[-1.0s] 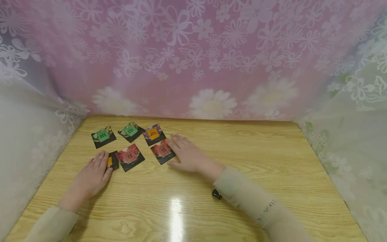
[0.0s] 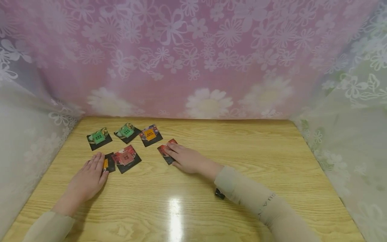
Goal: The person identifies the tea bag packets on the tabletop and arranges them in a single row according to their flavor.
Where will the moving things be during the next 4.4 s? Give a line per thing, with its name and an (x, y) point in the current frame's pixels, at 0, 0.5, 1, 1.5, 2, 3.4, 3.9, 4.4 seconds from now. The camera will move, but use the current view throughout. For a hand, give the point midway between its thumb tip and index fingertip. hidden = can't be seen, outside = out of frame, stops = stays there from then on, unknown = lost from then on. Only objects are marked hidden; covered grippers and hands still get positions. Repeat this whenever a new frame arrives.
red tea bag packet: (171, 151) (197, 145) (222, 143) (245, 143) (262, 146) (274, 146) stops
right hand: (172, 156) (199, 149) (223, 146) (246, 146) (261, 148) (249, 146) (213, 141) (178, 145)

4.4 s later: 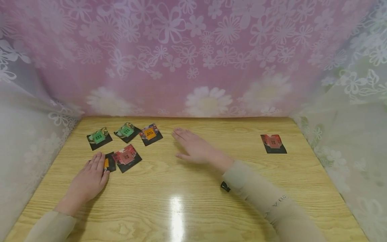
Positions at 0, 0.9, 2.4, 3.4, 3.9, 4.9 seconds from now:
red tea bag packet: (127, 158) (127, 158) hidden hidden (196, 162) (237, 144)
orange and purple tea bag packet: (151, 134) (151, 134) hidden hidden (182, 140) (182, 140)
right hand: (178, 143) (131, 156) unknown

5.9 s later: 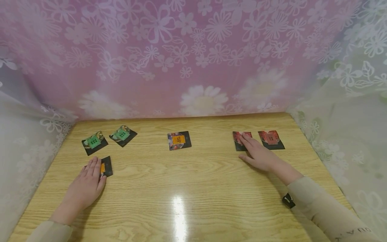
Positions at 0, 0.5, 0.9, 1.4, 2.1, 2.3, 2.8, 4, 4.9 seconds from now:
orange and purple tea bag packet: (179, 140) (179, 140) (179, 140) (179, 140) (179, 140) (179, 140) (176, 144) (197, 142) (213, 142)
right hand: (243, 146) (243, 146) (234, 143) (213, 139) (187, 138) (185, 137) (178, 145) (199, 144) (215, 143)

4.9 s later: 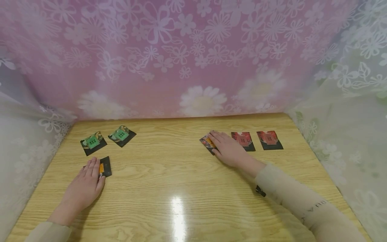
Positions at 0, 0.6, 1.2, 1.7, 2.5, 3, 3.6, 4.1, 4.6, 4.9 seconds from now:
orange and purple tea bag packet: (100, 167) (100, 167) (100, 167) (100, 167) (100, 167) (102, 167) (125, 163) (147, 156) (165, 150) (174, 149)

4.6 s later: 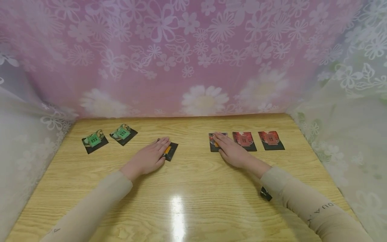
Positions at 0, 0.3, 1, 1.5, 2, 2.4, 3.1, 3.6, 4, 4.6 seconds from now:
orange and purple tea bag packet: (166, 149) (175, 148) (191, 145) (193, 144) stops
left hand: (173, 148) (181, 147) (197, 143) (200, 142) (201, 141) (200, 142) (200, 144) (203, 144) (203, 144) (198, 141)

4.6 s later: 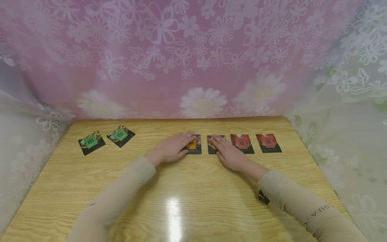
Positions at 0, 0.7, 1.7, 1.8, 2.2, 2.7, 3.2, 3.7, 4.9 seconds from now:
green tea bag packet: (121, 136) (121, 136) (121, 136) (122, 136) (130, 137) (147, 140) (159, 144) (163, 144) (165, 144)
left hand: (196, 143) (156, 138) (131, 134) (132, 134) (139, 136) (155, 140) (167, 146) (171, 145) (172, 143)

